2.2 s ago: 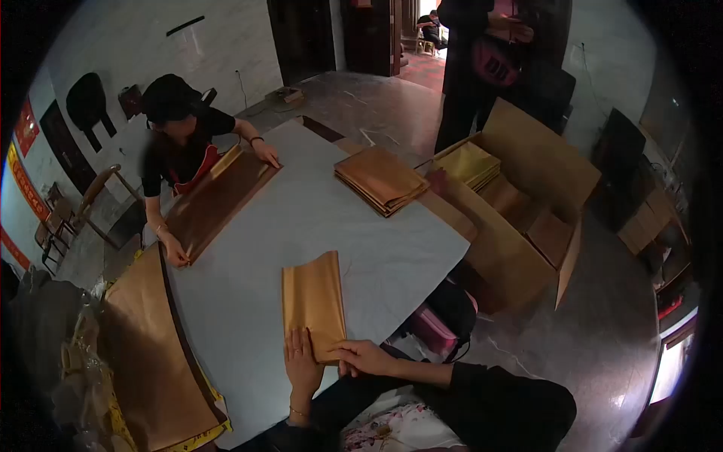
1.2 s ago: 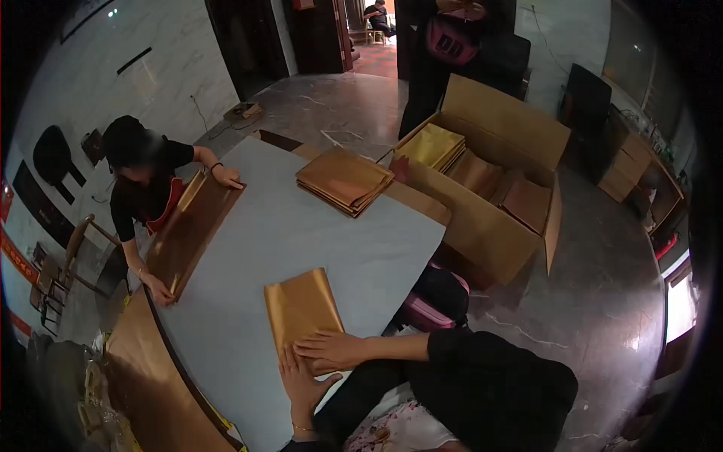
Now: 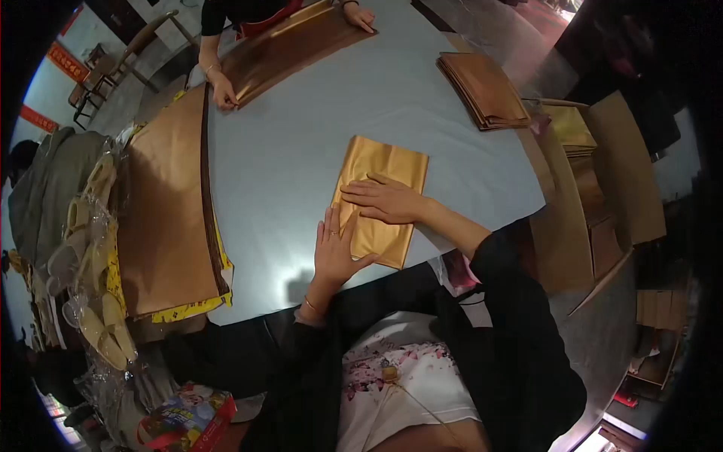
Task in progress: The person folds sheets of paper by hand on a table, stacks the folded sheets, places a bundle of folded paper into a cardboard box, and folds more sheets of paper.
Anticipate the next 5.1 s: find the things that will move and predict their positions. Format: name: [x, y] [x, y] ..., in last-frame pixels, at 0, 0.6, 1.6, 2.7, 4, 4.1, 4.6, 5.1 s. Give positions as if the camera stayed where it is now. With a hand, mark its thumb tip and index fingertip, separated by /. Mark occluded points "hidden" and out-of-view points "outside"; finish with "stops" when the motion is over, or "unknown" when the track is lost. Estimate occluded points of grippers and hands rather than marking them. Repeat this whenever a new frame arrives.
folded gold paper sheet: [380, 201] [378, 203] [382, 212] [372, 213] stops
left hand: [376, 256]/[353, 213] [376, 259]/[350, 213] [346, 256]/[329, 205] [347, 255]/[316, 210] [371, 221]/[336, 197] [367, 223]/[329, 202] [321, 227]/[295, 217] [317, 223]/[308, 220]
right hand: [362, 214]/[345, 196] [371, 141]/[371, 135] [400, 151]/[397, 145] [388, 146]/[387, 142] stops

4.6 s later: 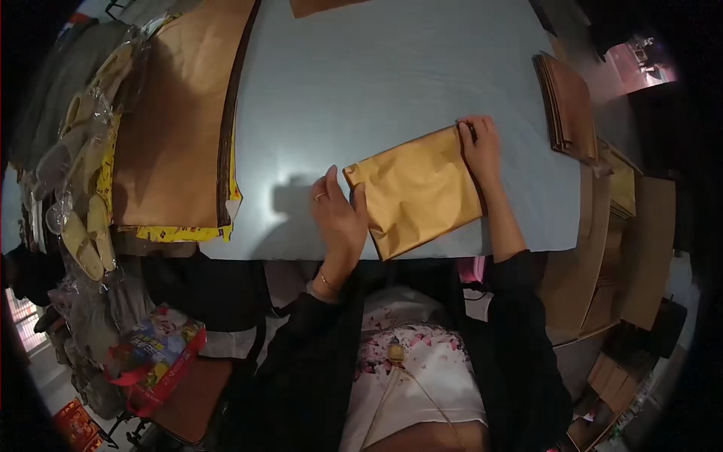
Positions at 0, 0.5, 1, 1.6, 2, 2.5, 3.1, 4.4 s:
left hand: [361, 185]/[335, 165] [356, 177]/[348, 172] [359, 179]/[341, 179] [358, 183]/[349, 192] [360, 190]/[351, 196] [359, 193]/[350, 193] [361, 183]/[355, 186] [357, 191]/[346, 178]

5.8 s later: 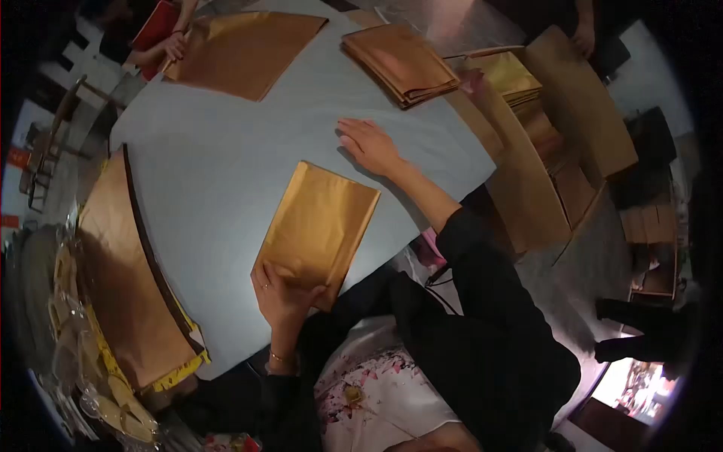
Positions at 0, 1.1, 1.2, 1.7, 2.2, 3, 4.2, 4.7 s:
folded gold paper sheet: [316, 231] [376, 174] [380, 177] [397, 171] [394, 189] stops
stack of folded gold paper: [400, 64] [385, 76] [386, 76] [393, 75] [441, 110] [461, 93] [451, 100] [445, 106]
left hand: [324, 289]/[271, 260] [319, 297]/[263, 267] [320, 297]/[267, 265] [324, 287]/[270, 260] [274, 258]/[260, 252] [429, 97]/[405, 74] [423, 115]/[399, 87] [408, 139]/[397, 99]
right hand: [342, 144]/[336, 128] [401, 71]/[408, 66] [398, 71]/[402, 66] [407, 67]/[408, 68] [460, 106]/[453, 107] [476, 128]/[477, 107] [480, 125]/[487, 106] [464, 130]/[472, 117]

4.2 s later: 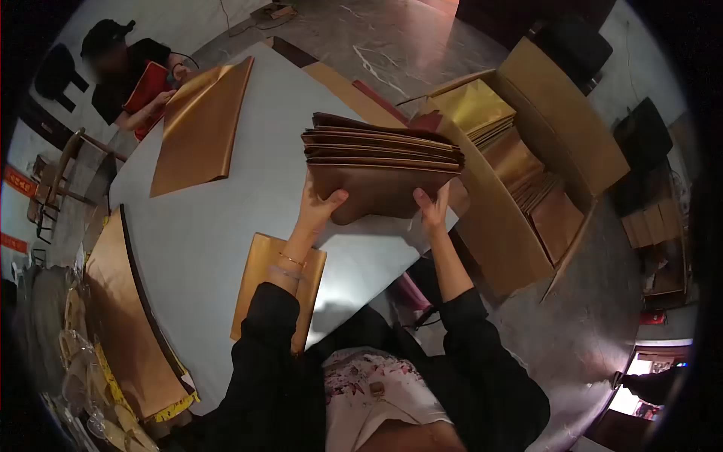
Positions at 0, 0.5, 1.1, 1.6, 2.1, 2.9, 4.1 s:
folded gold paper sheet: [296, 285] [296, 285] [296, 285] [296, 285] [296, 285] [296, 285] [258, 321]
stack of folded gold paper: [382, 167] [384, 170] [386, 165] [383, 159] [376, 181] [371, 181] [380, 173]
left hand: [349, 192]/[331, 161] [345, 212]/[336, 170] [341, 199]/[336, 164] [345, 160]/[328, 154] [347, 176]/[324, 175] [383, 227]/[364, 188] [259, 351]/[236, 337]
right hand: [418, 187]/[432, 160] [405, 192]/[419, 173] [415, 191]/[422, 175] [418, 149]/[428, 143] [381, 161]/[396, 158] [375, 154]/[393, 135] [323, 292]/[315, 285]

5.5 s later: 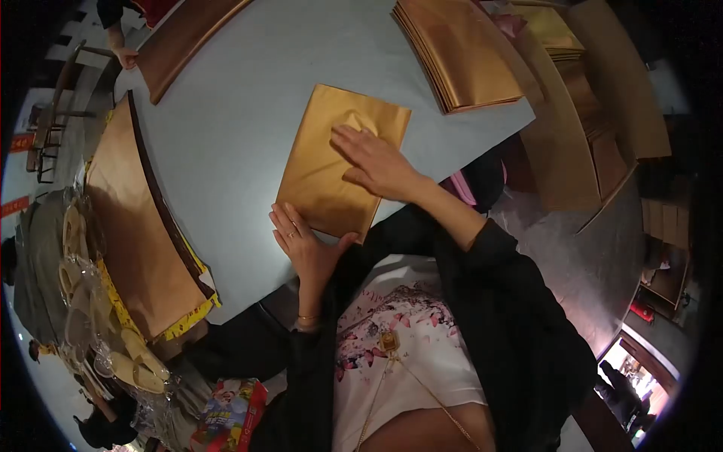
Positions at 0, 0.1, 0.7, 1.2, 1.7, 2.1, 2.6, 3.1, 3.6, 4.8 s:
folded gold paper sheet: [341, 162] [340, 162] [341, 168] [343, 163] [344, 161] [412, 67] [462, 43] [458, 46] stops
stack of folded gold paper: [458, 54] [458, 54] [458, 54] [458, 54] [458, 54] [458, 54] [448, 56] [445, 58] stops
left hand: [353, 232]/[288, 203] [355, 234]/[287, 204] [357, 236]/[282, 206] [324, 217]/[280, 200] [318, 205]/[302, 206] [384, 116]/[383, 117] [461, 70]/[443, 68] [447, 60]/[409, 57] [458, 84]/[430, 63] [443, 48]/[442, 54]
right hand: [347, 173]/[336, 135] [365, 133]/[361, 96] [315, 151]/[301, 128] [399, 166]/[396, 160] [386, 214]/[388, 202] [490, 122]/[493, 99] [519, 69]/[516, 56] [516, 59]/[518, 48] [497, 45]/[499, 45] [488, 40]/[485, 49]

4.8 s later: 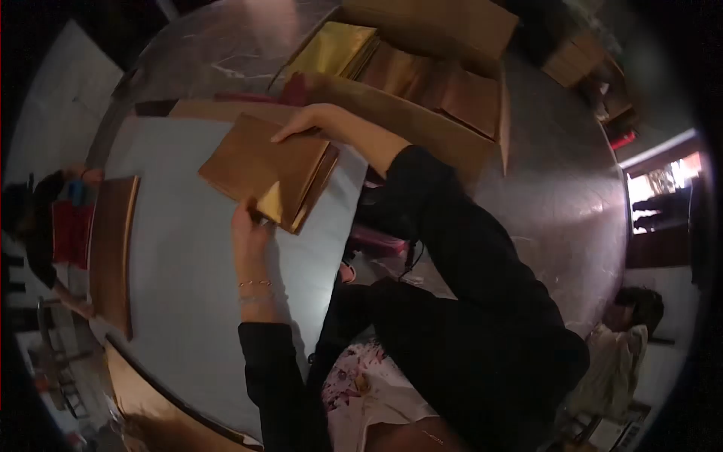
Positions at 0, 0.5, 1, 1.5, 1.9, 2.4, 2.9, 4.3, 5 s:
folded gold paper sheet: [267, 164] [270, 162] [283, 150] [328, 164] [357, 152] hidden hidden hidden hidden
stack of folded gold paper: [270, 171] [270, 169] [282, 157] [322, 170] [359, 145] [396, 27] [390, 66] [452, 227] hidden
left hand: [248, 190]/[255, 189] [250, 172]/[256, 171] [269, 163]/[273, 163] [301, 179]/[299, 179] [305, 160]/[317, 162] [323, 180]/[295, 161] [324, 179]/[296, 160] [432, 310]/[455, 300] outside
right hand: [271, 144]/[286, 140] [279, 138]/[288, 131] [294, 129]/[307, 123] [349, 142]/[344, 152] [383, 147]/[374, 131] [426, 31]/[419, 31] [406, 74]/[405, 77] [359, 336]/[360, 331] [368, 361]/[366, 358]

